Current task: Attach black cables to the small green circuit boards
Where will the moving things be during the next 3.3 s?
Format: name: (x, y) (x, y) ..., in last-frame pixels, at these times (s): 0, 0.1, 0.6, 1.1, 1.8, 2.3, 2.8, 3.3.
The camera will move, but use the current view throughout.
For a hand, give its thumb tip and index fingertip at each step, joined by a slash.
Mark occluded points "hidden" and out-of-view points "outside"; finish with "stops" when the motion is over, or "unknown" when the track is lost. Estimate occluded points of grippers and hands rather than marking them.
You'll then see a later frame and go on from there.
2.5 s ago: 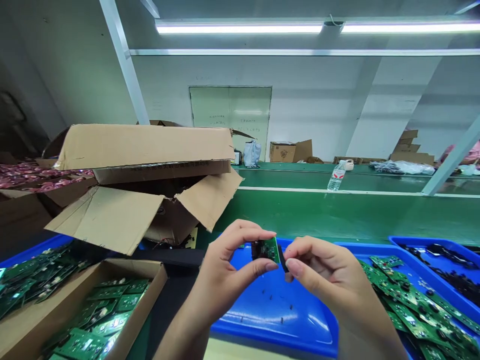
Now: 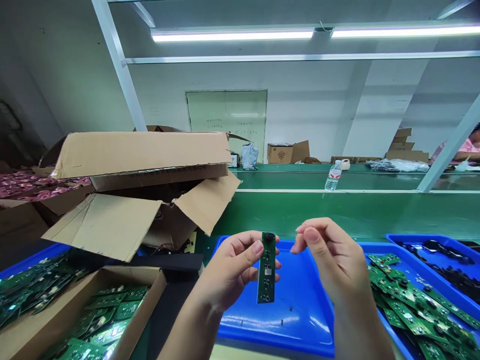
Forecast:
small green circuit board: (266, 268) (267, 268) (300, 284) hidden hidden hidden hidden hidden
small green circuit board: hidden hidden (225, 250) (225, 250) (239, 243) (239, 253) (245, 287) (240, 308)
left hand: (271, 246)/(277, 248) (270, 245)/(278, 248) (291, 262)/(322, 287) outside (237, 248)/(237, 241) (239, 257)/(235, 253) (242, 294)/(242, 284) outside
right hand: (300, 233)/(296, 239) (302, 233)/(295, 237) (306, 252)/(304, 254) unknown

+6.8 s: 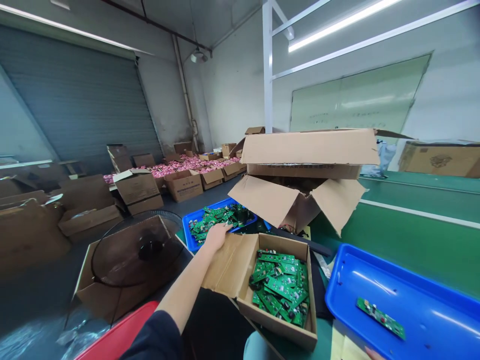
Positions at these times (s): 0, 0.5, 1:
small green circuit board: (380, 318) (380, 318) (370, 311)
left hand: (231, 226)/(231, 223) (226, 221)/(226, 221) (191, 223)/(191, 226)

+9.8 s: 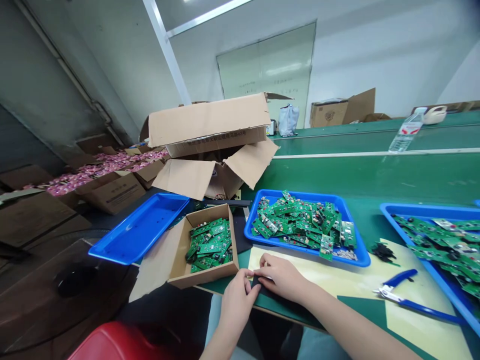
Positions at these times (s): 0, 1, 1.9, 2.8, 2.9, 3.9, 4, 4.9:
yellow sheet with black strips: (291, 302) (288, 295) (290, 278) (300, 276) stops
long thin black strip: hidden (259, 268) (329, 266) outside outside (412, 214) (402, 210) (328, 244)
small green circuit board: hidden hidden hidden hidden hidden (280, 201) (283, 198) (303, 221)
left hand: (254, 287)/(253, 280) (254, 286)/(250, 273) (252, 281)/(257, 282) (247, 286)/(271, 282) (248, 283)/(270, 278) (277, 209)/(278, 205) (281, 206)/(281, 201) (308, 211)/(307, 213)
right hand: (261, 279)/(255, 278) (264, 273)/(256, 269) (371, 246)/(365, 252) outside outside (421, 170)/(438, 143) (412, 171)/(426, 145) (317, 224)/(309, 213)

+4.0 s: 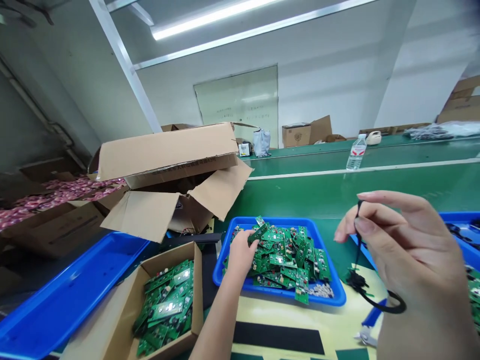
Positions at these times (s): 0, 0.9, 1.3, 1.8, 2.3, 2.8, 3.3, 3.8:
long thin black strip: (358, 278) (302, 296) (286, 260) hidden hidden hidden hidden hidden
small green circuit board: (257, 233) (276, 264) (278, 274) (279, 281) (280, 281) (279, 281) (279, 277) (282, 270)
left hand: (255, 242)/(255, 237) (279, 253)/(280, 253) (286, 265)/(285, 273) (283, 268)/(292, 266) (287, 269)/(296, 268) (287, 267)/(292, 272) (288, 261)/(289, 269) (286, 255)/(284, 264)
right hand: (359, 225)/(364, 202) (290, 267)/(280, 255) (291, 269)/(281, 250) (293, 271)/(280, 251) (292, 272)/(279, 252) (291, 271)/(278, 253) (294, 264)/(284, 248) (293, 258)/(287, 255)

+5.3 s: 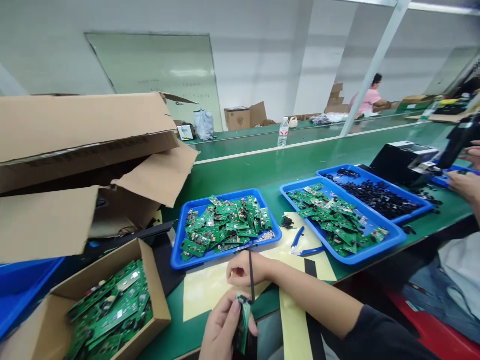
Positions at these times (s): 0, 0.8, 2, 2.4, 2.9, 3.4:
long thin black strip: (252, 277) (235, 234) (229, 230) (228, 233) (263, 276) (232, 295)
small green circuit board: (243, 322) (209, 268) (199, 255) (200, 261) (241, 297) (211, 298)
small green circuit board: hidden hidden (249, 231) (246, 229) (254, 220) hidden
left hand: (235, 296)/(245, 301) (212, 248)/(212, 256) (205, 234)/(203, 241) (201, 242)/(204, 243) (243, 276)/(246, 282) (210, 280)/(216, 284)
right hand: (230, 285)/(229, 282) (239, 235)/(226, 237) (245, 219)/(239, 225) (247, 215)/(243, 221) (251, 221)/(248, 211) (241, 269)/(230, 229)

